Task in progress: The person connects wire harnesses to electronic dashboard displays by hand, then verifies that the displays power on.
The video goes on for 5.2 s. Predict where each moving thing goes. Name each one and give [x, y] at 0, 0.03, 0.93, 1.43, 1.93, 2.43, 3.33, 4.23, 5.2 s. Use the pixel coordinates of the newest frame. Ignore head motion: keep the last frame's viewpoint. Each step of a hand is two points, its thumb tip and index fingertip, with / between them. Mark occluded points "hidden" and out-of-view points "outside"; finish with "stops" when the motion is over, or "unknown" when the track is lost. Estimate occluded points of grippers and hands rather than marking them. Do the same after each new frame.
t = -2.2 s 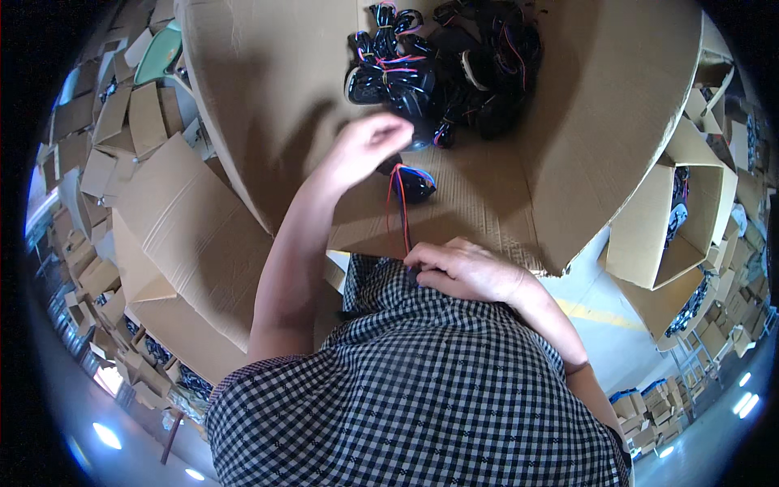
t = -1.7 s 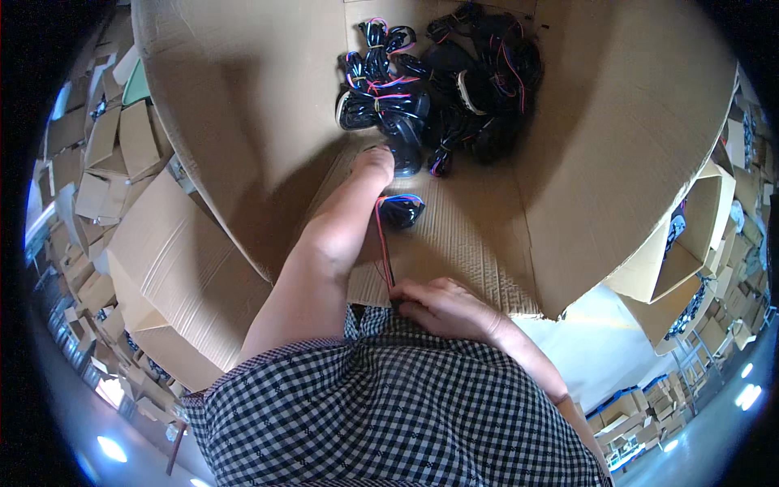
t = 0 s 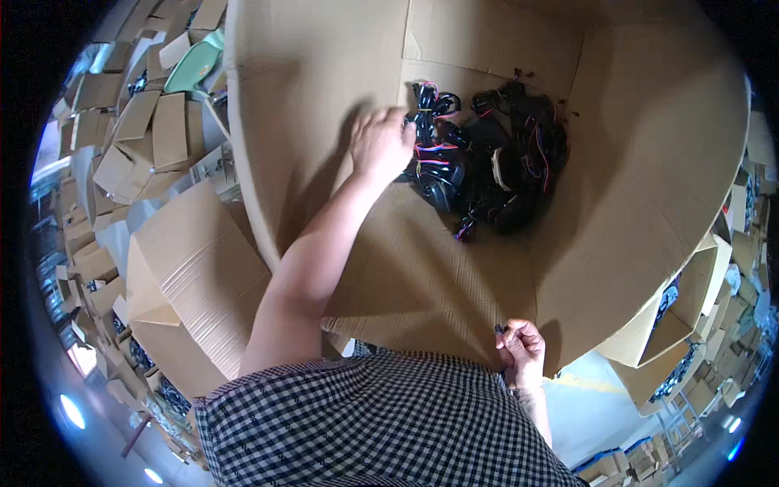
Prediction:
black dashboard display with wire harness: [438, 180] [438, 180] [482, 292] [442, 331] [436, 331] [407, 327] [403, 308] [404, 307] [410, 296]
test power cable with black connectors and colored wires: [500, 331] [501, 330] [505, 368] [479, 388] [469, 385] [450, 382] [464, 386] [456, 390] [447, 397]
left hand: [408, 126]/[402, 113] [403, 129]/[394, 120] [471, 352]/[480, 346] [460, 387]/[466, 372] [454, 387]/[458, 373] [439, 395]/[427, 368] [431, 367]/[438, 348] [430, 363]/[437, 351] [424, 363]/[429, 350]
right hand: [509, 333]/[508, 324] [508, 334]/[508, 324] [510, 375]/[513, 362] [486, 385]/[492, 381] [476, 381]/[480, 382] [439, 393]/[432, 373] [469, 367]/[457, 352] [450, 363]/[447, 357] [441, 361]/[439, 359]

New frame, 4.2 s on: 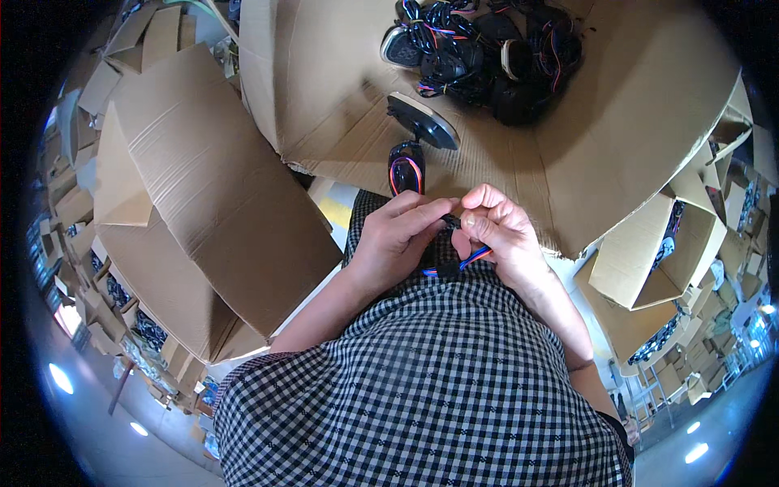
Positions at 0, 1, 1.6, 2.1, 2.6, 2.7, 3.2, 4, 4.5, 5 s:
black dashboard display with wire harness: [422, 124] [425, 122] [434, 120] [438, 131] [418, 160] [453, 203] [376, 188] hidden hidden hidden
black dashboard display with wire harness: hidden hidden hidden hidden hidden hidden hidden [484, 47] [473, 99] [449, 119]
test power cable with black connectors and colored wires: [475, 254] [459, 271] [397, 247] [390, 246] [446, 212] [460, 204] [506, 176] [503, 207] [488, 230] [509, 203]
left hand: [438, 227]/[451, 203] [430, 228]/[440, 206] [373, 224]/[378, 196] [431, 121]/[417, 104] [366, 198]/[352, 143] [394, 240]/[379, 172] [330, 222]/[321, 168] outside [451, 121]/[441, 106] [450, 215]/[460, 194]
right hand: [469, 216]/[467, 208] [454, 221]/[451, 219] [411, 253]/[391, 245] [408, 250]/[392, 247] [454, 233]/[437, 217] [473, 219]/[461, 203] [513, 168]/[494, 161] [504, 189]/[494, 179] [481, 212]/[471, 196] [526, 188]/[506, 164]

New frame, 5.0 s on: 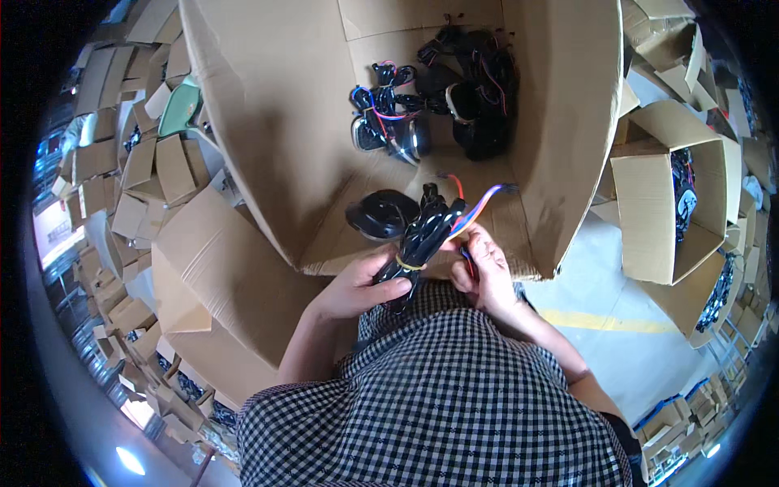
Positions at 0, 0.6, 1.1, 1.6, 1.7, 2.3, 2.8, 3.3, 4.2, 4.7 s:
black dashboard display with wire harness: [385, 215] [424, 260] [469, 262] [433, 267] [418, 274] [396, 287] [389, 283] [430, 277] [408, 281] [404, 276]
test power cable with black connectors and colored wires: [466, 256] [440, 286] [450, 299] [460, 311] [472, 310] [446, 339] [454, 319] [454, 322] [452, 328] [450, 330]
left hand: [412, 285]/[422, 263] [426, 292]/[401, 231] [451, 317]/[460, 305] [416, 284]/[417, 273] [420, 286]/[417, 266] [453, 302]/[463, 281] [455, 299]/[461, 267] [452, 308]/[460, 273] [443, 312]/[455, 300] [447, 312]/[453, 304]
right hand: [475, 238]/[455, 223] [425, 287]/[418, 279] [436, 318]/[437, 318] [463, 322]/[449, 289] [479, 322]/[468, 290] [460, 341]/[466, 331] [453, 329]/[465, 331] [441, 334]/[446, 334] [467, 321]/[468, 311] [467, 322]/[466, 315]

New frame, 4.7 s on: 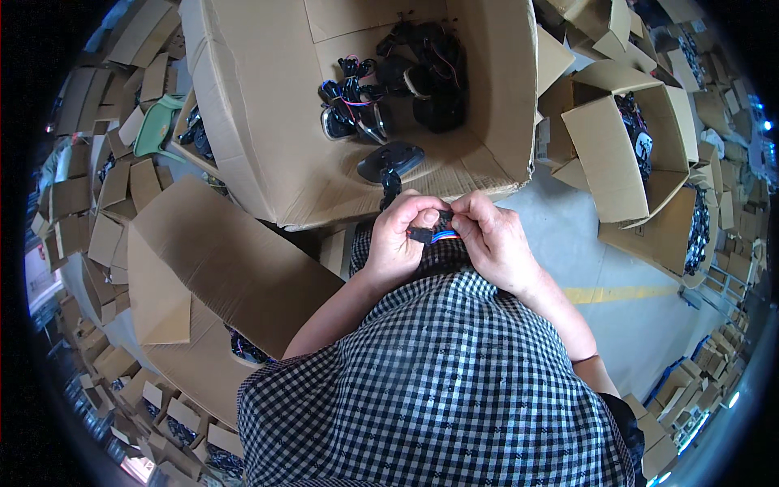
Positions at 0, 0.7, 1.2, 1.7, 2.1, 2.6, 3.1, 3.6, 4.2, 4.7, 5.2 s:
black dashboard display with wire harness: [389, 163] [386, 167] [379, 164] [359, 183] [387, 169] [364, 171] [390, 140] [149, 113] hidden hidden hidden
black dashboard display with wire harness: [368, 125] [368, 125] [368, 125] [368, 125] [368, 125] [368, 125] [368, 125] [368, 125] [368, 125] [370, 130] [392, 147]
test power cable with black connectors and colored wires: [444, 234] [431, 257] [431, 252] [463, 243] [452, 248] [437, 254] [433, 200] [432, 168] [428, 186] [432, 196] [493, 182]
left hand: [437, 213]/[441, 209] [424, 235]/[426, 226] [424, 238]/[427, 225] [440, 262]/[451, 221] [429, 151]/[412, 141] [351, 187]/[357, 162] [409, 224]/[386, 158] [155, 142]/[151, 130] [352, 99]/[357, 89] [356, 128]/[355, 131] [430, 196]/[432, 189]
right hand: [459, 220]/[457, 212] [438, 235]/[438, 235] [440, 229]/[437, 226] [465, 220]/[457, 213] [449, 280]/[432, 279] [458, 256]/[444, 251] [449, 192]/[433, 185] [443, 163]/[439, 157] [443, 183]/[436, 178] [446, 202]/[441, 192] [507, 186]/[501, 174]

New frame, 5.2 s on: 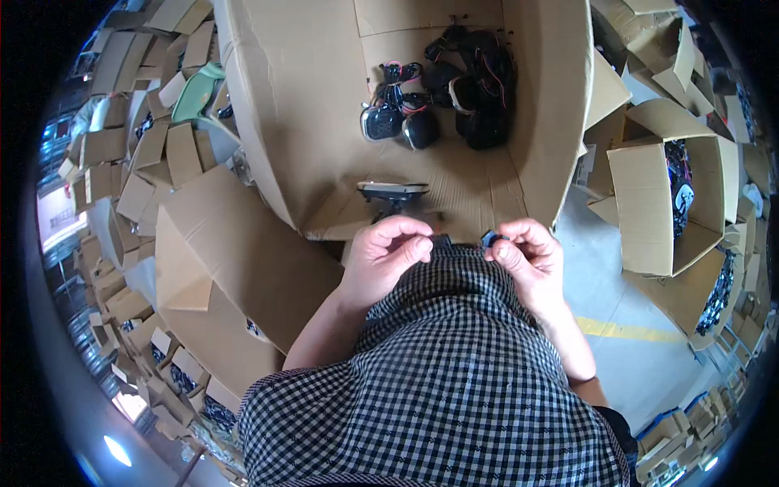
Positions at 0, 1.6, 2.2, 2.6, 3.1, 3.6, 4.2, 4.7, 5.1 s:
black dashboard display with wire harness: [392, 194] [434, 198] [435, 209] [438, 206] [435, 203] [422, 204] [441, 242] [337, 190] [172, 120]
test power cable with black connectors and colored wires: [489, 240] [485, 293] [489, 295] [488, 292] [479, 293] [450, 304] [445, 278] [474, 233] [446, 215]
left hand: [425, 242]/[429, 233] [462, 278]/[456, 258] [461, 274]/[468, 264] [466, 274]/[471, 266] [463, 276]/[467, 266] [404, 165]/[387, 176] [427, 266]/[416, 221] [354, 225]/[326, 188] [173, 128]/[169, 130]
right hand: [502, 247]/[500, 232] [489, 276]/[483, 271] [495, 276]/[489, 270] [491, 273]/[486, 270] [480, 275]/[479, 275] [458, 303]/[456, 299] [461, 281]/[451, 268] [484, 236]/[482, 229] [461, 217]/[455, 209]

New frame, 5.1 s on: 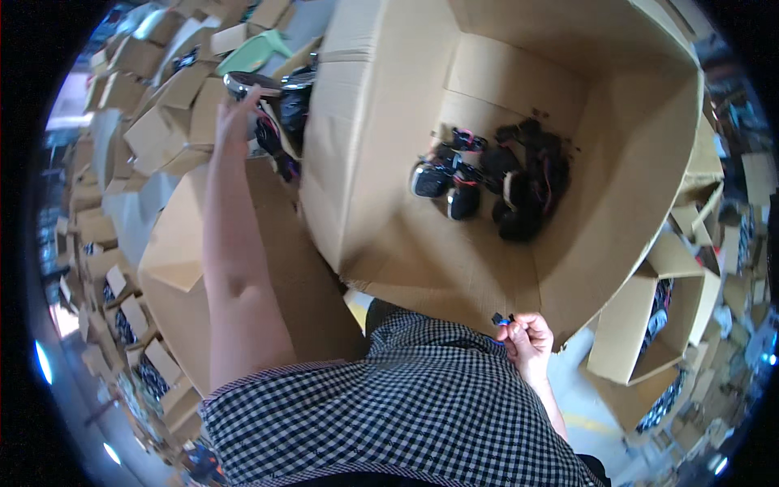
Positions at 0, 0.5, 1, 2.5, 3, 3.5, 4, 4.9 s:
black dashboard display with wire harness: [463, 201] [463, 201] [469, 199] [501, 290] [500, 287] [494, 280] [483, 264] [504, 282]
test power cable with black connectors and colored wires: [503, 321] [505, 328] [499, 330] [529, 378] [523, 381] [505, 388] [488, 395] [515, 378]
left hand: [245, 95]/[237, 93] [433, 161]/[435, 158] [434, 182]/[437, 176] [511, 376]/[518, 371] [502, 380]/[512, 374] [485, 391]/[494, 382] [473, 260]/[451, 251] [495, 364]/[506, 356]
right hand: [514, 327]/[512, 319] [514, 337]/[516, 328] [509, 339]/[508, 329] [532, 378]/[541, 380] [525, 381]/[536, 381] [500, 390]/[507, 393] [485, 410]/[492, 407] [522, 388]/[513, 370]

